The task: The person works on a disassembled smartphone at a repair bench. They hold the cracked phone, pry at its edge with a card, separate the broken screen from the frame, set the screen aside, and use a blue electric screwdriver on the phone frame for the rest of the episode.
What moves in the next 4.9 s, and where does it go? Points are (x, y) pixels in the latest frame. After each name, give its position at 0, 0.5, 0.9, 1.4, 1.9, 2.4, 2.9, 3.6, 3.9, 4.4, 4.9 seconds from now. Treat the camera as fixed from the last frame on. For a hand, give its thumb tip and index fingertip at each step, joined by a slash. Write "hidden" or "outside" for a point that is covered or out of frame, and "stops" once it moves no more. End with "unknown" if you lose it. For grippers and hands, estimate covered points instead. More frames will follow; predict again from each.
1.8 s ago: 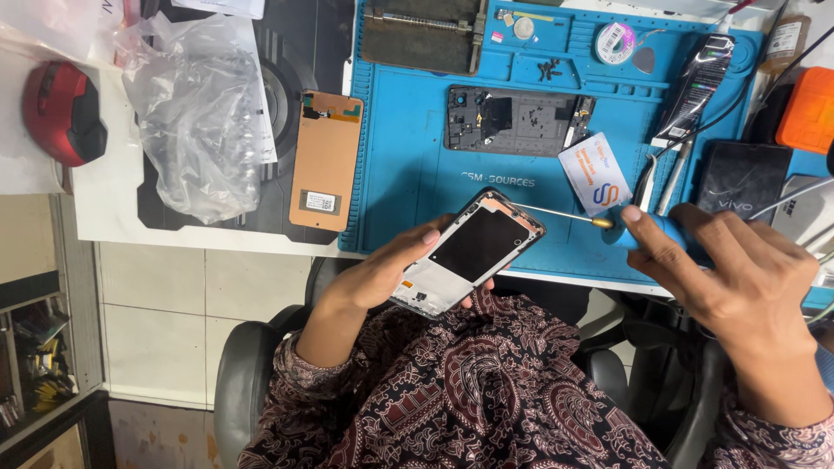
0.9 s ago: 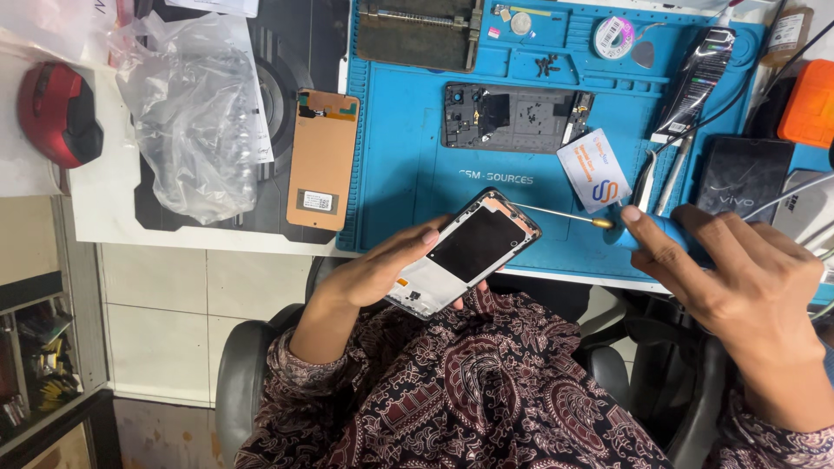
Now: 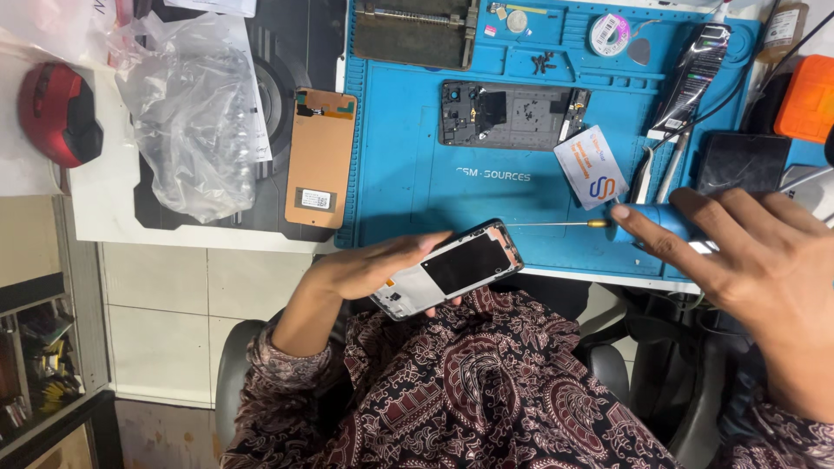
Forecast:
silver and black phone frame: (446, 270) (419, 285) (421, 289) (428, 290) (433, 297) (431, 282) (431, 292) (439, 296) (443, 296) (439, 277) (440, 291)
blue electric screwdriver: (644, 225) (628, 236) (621, 244) (598, 249) (627, 245) (635, 259) (633, 260) (603, 257) (590, 255) (635, 241) (642, 250)
left hand: (430, 243)/(474, 252) (422, 242)/(445, 256) (428, 236)/(442, 250) (435, 227)/(452, 251) (432, 220)/(461, 261) (420, 207)/(452, 242) (427, 210)/(469, 268) (439, 214)/(458, 252) (445, 211)/(467, 261) (404, 185)/(488, 219) (415, 200)/(489, 247)
right hand: (697, 232)/(612, 198) (676, 244)/(594, 224) (666, 248)/(583, 233) (642, 254)/(560, 233) (655, 247)/(591, 223) (664, 270)/(602, 243) (670, 267)/(600, 240) (640, 265)/(566, 238) (629, 264)/(555, 237) (645, 257)/(607, 220) (655, 261)/(610, 229)

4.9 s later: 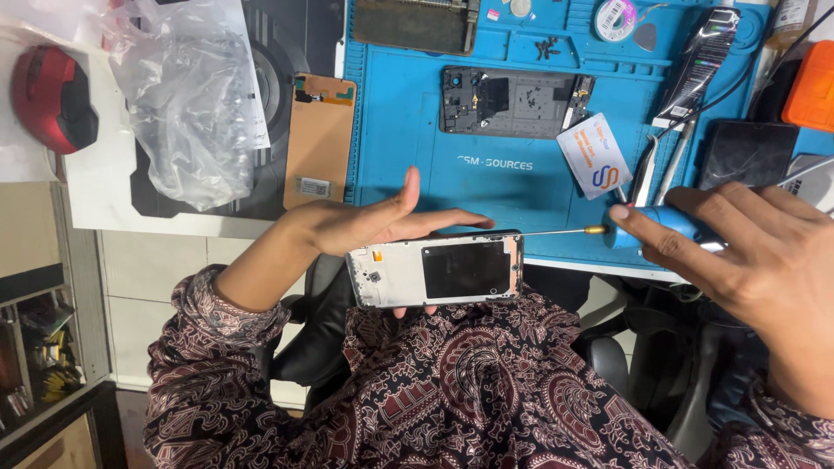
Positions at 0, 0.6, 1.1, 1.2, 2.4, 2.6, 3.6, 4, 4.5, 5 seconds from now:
silver and black phone frame: (434, 270) (439, 278) (431, 268) (431, 268) (445, 264) (443, 269) (475, 252) (476, 252) (472, 270) (469, 269)
blue electric screwdriver: (644, 228) (618, 232) (633, 223) (634, 223) (665, 215) (658, 217) (708, 186) (731, 183) (693, 181) (632, 189)
left hand: (407, 171)/(486, 227) (419, 186)/(475, 228) (405, 177)/(469, 219) (405, 178)/(468, 220) (403, 161)/(492, 216) (413, 174)/(488, 217) (380, 136)/(521, 193) (382, 143)/(517, 193) (407, 171)/(507, 209) (424, 183)/(502, 204)
right hand: (658, 239)/(611, 205) (623, 246)/(580, 212) (640, 239)/(598, 200) (643, 241)/(599, 201) (674, 229)/(636, 194) (663, 227)/(627, 201) (698, 209)/(699, 157) (737, 221)/(708, 179) (697, 187)/(655, 165) (650, 209)/(592, 183)

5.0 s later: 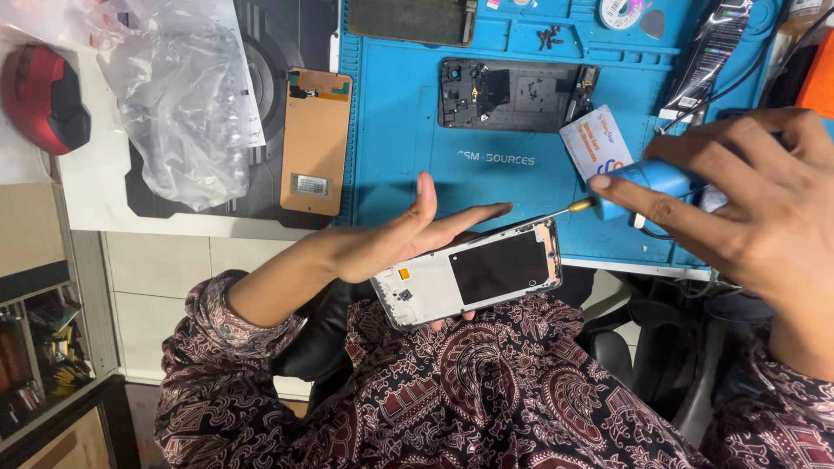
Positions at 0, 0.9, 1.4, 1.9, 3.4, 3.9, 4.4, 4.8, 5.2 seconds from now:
silver and black phone frame: (467, 274) (469, 280) (468, 248) (450, 145) (451, 135) (442, 135) (433, 132) (440, 142) (437, 139)
blue electric screwdriver: (639, 189) (591, 210) (655, 220) (521, 300) (487, 279) (482, 278) (489, 279) (483, 275) (484, 273)
left hand: (417, 187)/(501, 203) (425, 190)/(502, 212) (375, 172)/(506, 205) (380, 140)/(470, 98) (372, 162)/(478, 99) (368, 177)/(469, 88) (352, 170)/(459, 80) (363, 178)/(476, 93) (359, 175)/(470, 86)
right hand: (657, 209)/(596, 182) (625, 220)/(545, 196) (644, 240)/(631, 194) (508, 318)/(526, 256) (467, 289)/(488, 244) (464, 290)/(483, 244) (473, 288)/(488, 244) (466, 284)/(481, 242) (466, 279)/(483, 239)

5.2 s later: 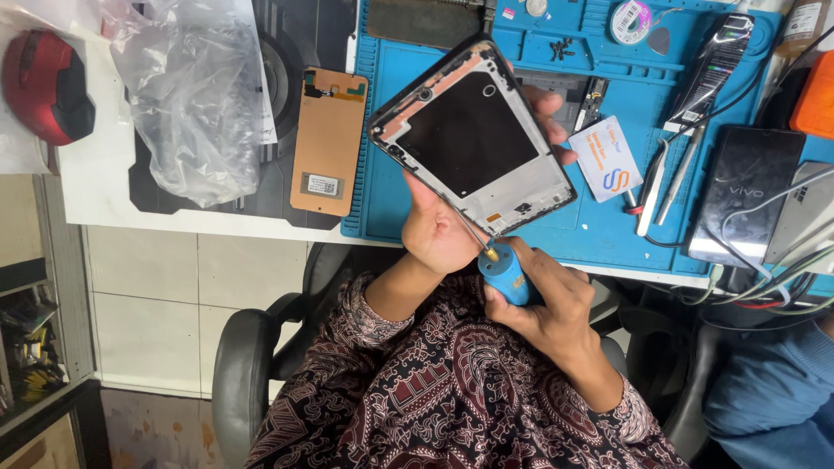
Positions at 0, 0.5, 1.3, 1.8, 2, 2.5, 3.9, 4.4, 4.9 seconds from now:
silver and black phone frame: (476, 141) (475, 139) (472, 146) (458, 141) (460, 142) (464, 153) (488, 230) (437, 176) (450, 178)
blue electric screwdriver: (504, 275) (510, 280) (504, 276) (510, 280) (512, 280) (507, 286) (664, 132) (543, 252) (513, 290)
left hand: (401, 173)/(507, 91) (398, 176)/(498, 88) (412, 195)/(491, 95) (393, 193)/(463, 85) (394, 195)/(468, 85) (384, 197)/(472, 90) (435, 213)/(548, 173) (402, 206)/(414, 54) (419, 216)/(427, 62)
right hand: (486, 281)/(505, 242) (491, 285)/(515, 245) (487, 281)/(513, 241) (493, 283)/(518, 244) (497, 283)/(519, 241) (495, 293)/(515, 246) (571, 158)/(626, 124) (525, 269)/(565, 197) (498, 304)/(532, 240)

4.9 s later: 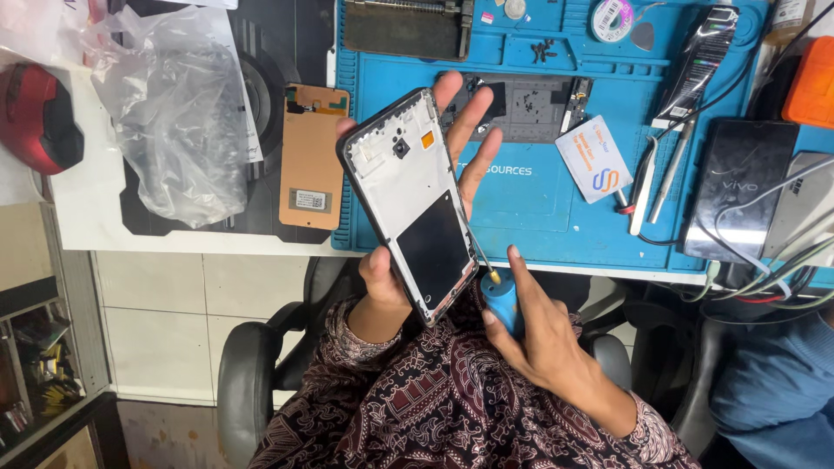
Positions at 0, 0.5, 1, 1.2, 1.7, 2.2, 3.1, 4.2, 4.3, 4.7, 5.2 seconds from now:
silver and black phone frame: (412, 206) (421, 207) (417, 209) (419, 210) (426, 211) (427, 213) (432, 219) (426, 221) (431, 223) (433, 215) (443, 223)
blue electric screwdriver: (502, 301) (508, 292) (511, 287) (510, 286) (513, 281) (514, 297) (519, 281) (507, 276) (510, 274) (534, 280) (518, 285)
left hand: (377, 250)/(386, 89) (377, 246)/(353, 119) (353, 231)/(370, 105) (354, 232)/(372, 108) (360, 230)/(379, 103) (364, 236)/(374, 102) (369, 233)/(395, 107) (371, 249)/(381, 119) (369, 245)/(386, 116) (370, 225)/(392, 109) (388, 239)/(409, 118)
right hand: (488, 314)/(518, 249) (493, 305)/(532, 245) (495, 299)/(534, 241) (494, 297)/(535, 239) (496, 295)/(534, 232) (497, 308)/(531, 249) (504, 292)/(541, 234) (494, 288)/(530, 229) (497, 286)/(533, 227) (509, 285)/(550, 228) (500, 295)/(538, 240)

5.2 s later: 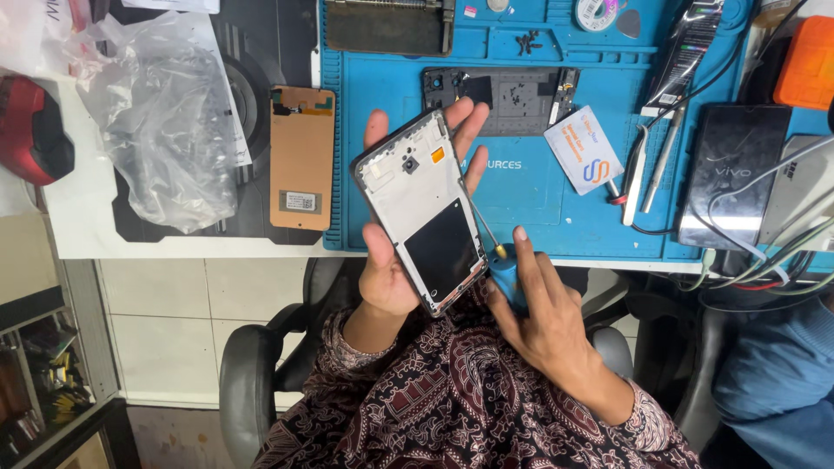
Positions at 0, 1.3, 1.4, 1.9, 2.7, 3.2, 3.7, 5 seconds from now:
silver and black phone frame: (422, 214) (482, 230) (485, 228) (481, 226) (481, 258) (481, 258) (481, 258) (498, 256)
blue electric screwdriver: (508, 276) (614, 287) (620, 287) (657, 282) (637, 409) (719, 397) (700, 350) (660, 317)
left hand: (361, 230)/(382, 108) (539, 227)/(543, 186) (542, 239)/(550, 184) (508, 265)/(528, 185) (491, 350)/(493, 338) (450, 167)/(449, 152) (516, 81)/(529, 78) (485, 260)/(483, 217)
right hand: (492, 287)/(526, 230) (591, 295)/(623, 236) (597, 296)/(629, 235) (630, 297)/(636, 232) (620, 437)/(596, 350) (688, 414)/(707, 339) (670, 368)/(688, 301) (632, 332)/(655, 267)

